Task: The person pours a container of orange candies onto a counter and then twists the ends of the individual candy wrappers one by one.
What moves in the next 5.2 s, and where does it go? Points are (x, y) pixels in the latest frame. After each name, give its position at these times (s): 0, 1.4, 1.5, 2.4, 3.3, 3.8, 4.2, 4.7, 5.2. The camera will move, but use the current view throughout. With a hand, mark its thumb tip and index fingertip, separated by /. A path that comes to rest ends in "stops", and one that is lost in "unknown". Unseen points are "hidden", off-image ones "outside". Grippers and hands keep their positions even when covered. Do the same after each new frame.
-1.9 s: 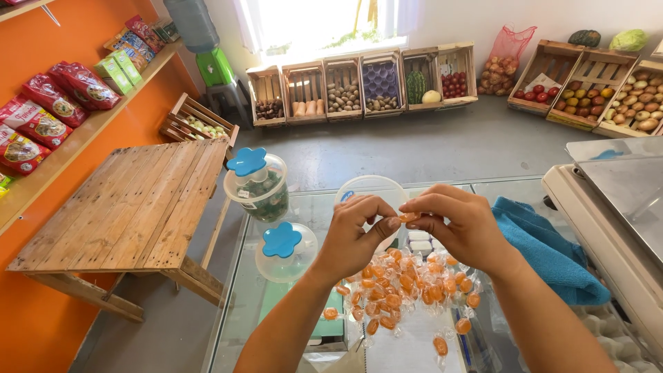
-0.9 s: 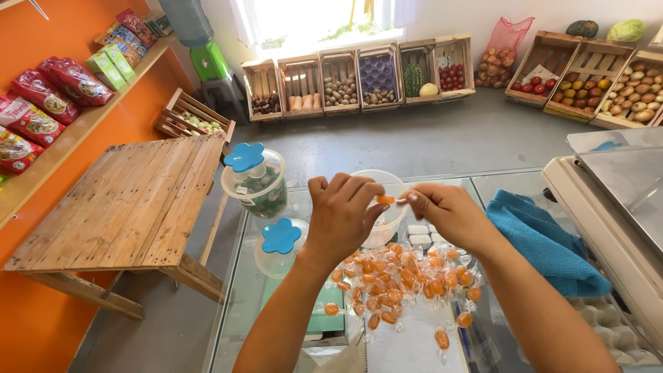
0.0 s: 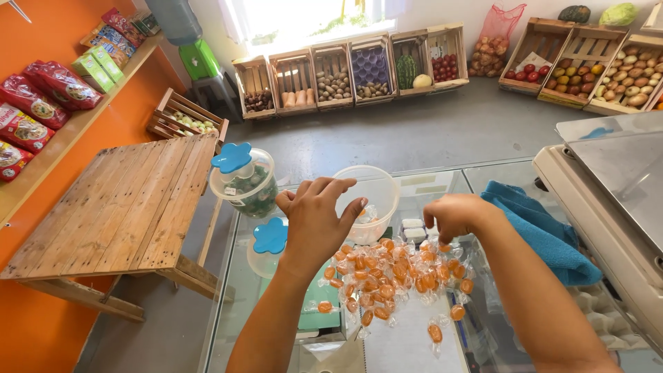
wrapped orange candy: (444, 248) (403, 214) (403, 215) (385, 206) (361, 220) hidden hidden hidden hidden
wrapped orange candy: hidden hidden hidden hidden hidden (436, 236) (405, 214) (387, 229) (378, 223)
left hand: (363, 200)/(352, 183) (382, 217)/(389, 215) (379, 211)/(385, 219) (382, 195)/(386, 198) (363, 229)/(370, 214) (360, 230)/(366, 216) (396, 238)/(390, 214) (376, 228)/(377, 239) (383, 225)/(367, 231)
right hand: (447, 244)/(434, 227) (404, 220)/(397, 202) (410, 217)/(404, 201) (396, 200)/(387, 193) (447, 238)/(430, 228) (440, 249)/(437, 236) (404, 225)/(399, 211) (389, 229)/(389, 245) (396, 217)/(393, 195)

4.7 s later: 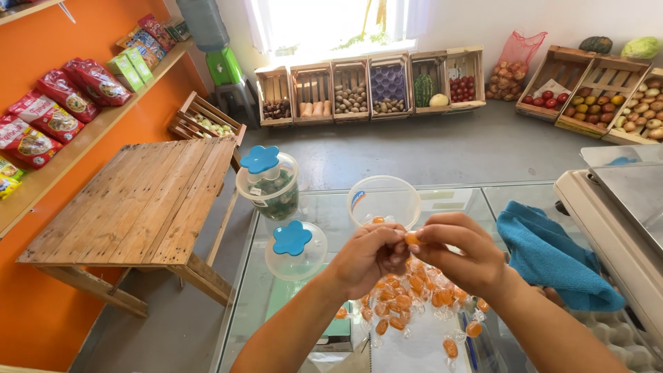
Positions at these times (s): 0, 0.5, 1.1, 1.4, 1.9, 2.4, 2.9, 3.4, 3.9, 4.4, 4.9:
wrapped orange candy: (411, 238) (403, 233) (389, 225) (382, 222) (382, 222) hidden hidden hidden hidden hidden hidden
wrapped orange candy: hidden hidden hidden hidden hidden (443, 239) (431, 240) (427, 240) (422, 241) (411, 235) (380, 225)
left hand: (400, 237)/(401, 248) (410, 234)/(392, 239) (380, 218)/(384, 207) (365, 206)/(373, 198) (376, 218)/(381, 206) (410, 241)/(405, 224) (419, 245)/(419, 244) (414, 235)/(428, 233) (418, 243)/(420, 242) (408, 228)/(404, 237) (378, 206)/(376, 196)
right hand: (417, 238)/(416, 253) (421, 228)/(420, 206) (448, 219)/(451, 186) (475, 257)/(456, 240) (448, 286)/(440, 267) (443, 252)/(442, 241) (435, 247)/(429, 232) (431, 229)/(423, 234) (439, 230)/(416, 242) (421, 230)/(414, 231) (454, 238)/(449, 227)

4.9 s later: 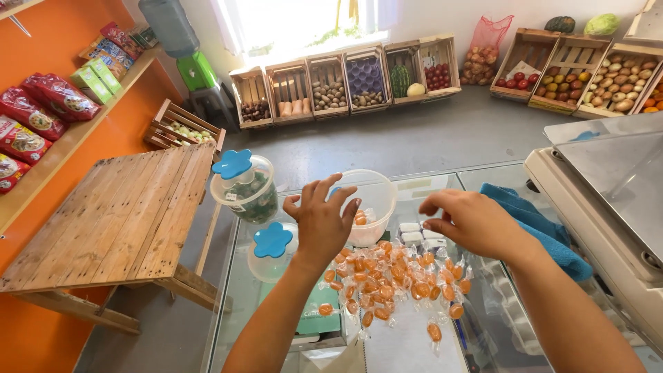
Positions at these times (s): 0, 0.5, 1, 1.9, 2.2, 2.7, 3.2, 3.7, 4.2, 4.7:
wrapped orange candy: hidden hidden (410, 241) (397, 232) (392, 229) (395, 221) (369, 199) hidden hidden hidden
left hand: (356, 200)/(353, 190) (360, 213)/(357, 200) (405, 249)/(394, 223) (395, 245)/(396, 247) (391, 234)/(389, 221) (389, 226)/(390, 212) (361, 202)/(374, 188) (350, 202)/(365, 186) (369, 216)/(380, 208) (413, 241)/(402, 230)
right hand: (431, 225)/(426, 215) (423, 255)/(413, 246) (414, 229)/(413, 226) (402, 228)/(392, 233) (413, 224)/(416, 203) (409, 219)/(406, 226) (419, 203)/(411, 181) (426, 241)/(421, 234) (425, 265)/(412, 245) (416, 251)/(419, 229)

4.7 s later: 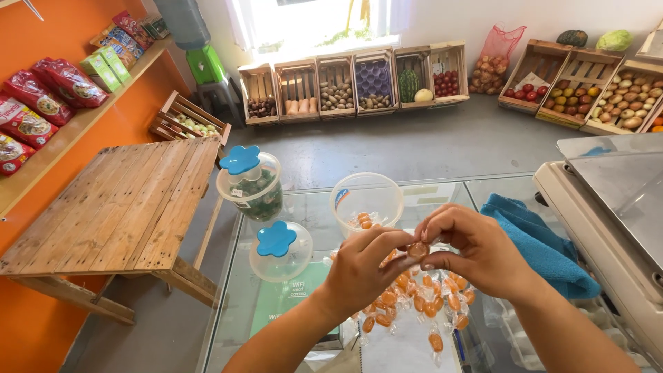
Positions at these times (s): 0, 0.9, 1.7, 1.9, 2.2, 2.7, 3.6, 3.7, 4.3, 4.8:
wrapped orange candy: (417, 250) (405, 246) (401, 234) (400, 241) (404, 239) (397, 234) (398, 235) (396, 232) (380, 207) (367, 215)
left hand: (420, 253)/(409, 242) (410, 250)/(406, 239) (404, 243)/(395, 241) (402, 246)/(403, 237) (401, 243)/(410, 238) (402, 239)/(400, 237) (391, 234)/(397, 232) (389, 231)/(394, 230) (378, 212)/(379, 205) (352, 198)/(356, 190)
right hand: (422, 264)/(427, 242) (428, 240)/(422, 237) (416, 247)/(414, 242) (413, 248)/(405, 250) (411, 253)/(405, 255) (403, 248)/(401, 258) (409, 231)/(397, 260) (408, 238)/(398, 252) (413, 216)/(408, 205) (454, 207)/(453, 199)

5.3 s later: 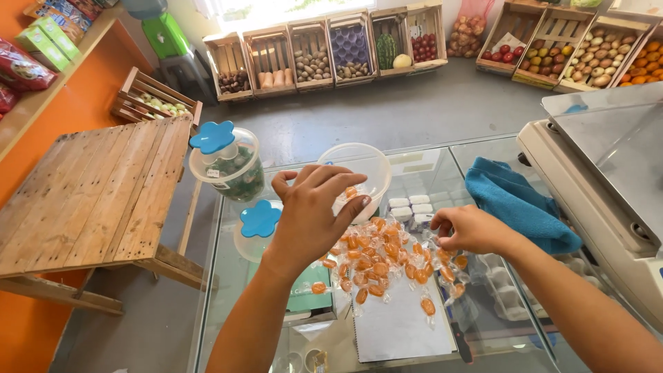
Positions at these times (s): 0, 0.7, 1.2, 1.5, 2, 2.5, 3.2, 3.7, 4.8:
wrapped orange candy: hidden (412, 225) (414, 223) (414, 222) (414, 225) (401, 216) hidden hidden hidden
wrapped orange candy: hidden hidden hidden hidden hidden hidden (449, 244) (448, 221) (419, 249)
left hand: (364, 199)/(365, 181) (419, 232)/(411, 206) (401, 201)/(410, 217) (413, 225)/(407, 221) (411, 224)/(414, 221) (396, 218)/(399, 208) (351, 186)/(363, 178) (385, 213)/(389, 199) (415, 236)/(421, 226)
right hand: (441, 245)/(436, 233) (421, 230)/(423, 209) (420, 218)/(424, 231) (425, 231)/(420, 248) (442, 217)/(420, 245) (417, 213)/(403, 210) (462, 234)/(443, 219) (454, 228)/(448, 217) (439, 245)/(433, 239)

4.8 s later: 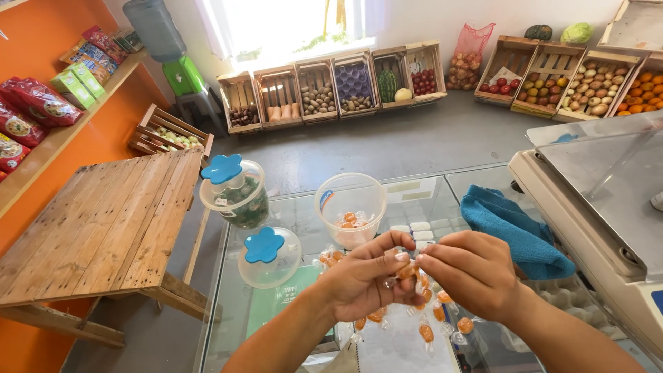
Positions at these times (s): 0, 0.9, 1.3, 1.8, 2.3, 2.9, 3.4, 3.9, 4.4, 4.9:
wrapped orange candy: (407, 270) (409, 252) hidden hidden hidden hidden hidden hidden hidden hidden
wrapped orange candy: hidden hidden hidden hidden hidden (428, 258) (415, 251) (399, 241) (407, 255) (402, 242)
left hand: (405, 258)/(411, 250) (409, 255)/(403, 243) (366, 210)/(376, 214) (349, 216)/(355, 197) (368, 236)/(371, 213) (390, 249)/(393, 223) (413, 265)/(421, 223) (393, 252)/(410, 230) (395, 232)/(413, 269) (407, 246)/(399, 232)
right hand: (425, 267)/(420, 261) (422, 257)/(420, 247) (427, 224)/(409, 230) (452, 234)/(445, 230) (433, 281)/(412, 272) (436, 272)/(429, 259) (401, 257)/(405, 254) (419, 240)/(409, 232) (421, 245)/(414, 241) (428, 236)/(417, 249)

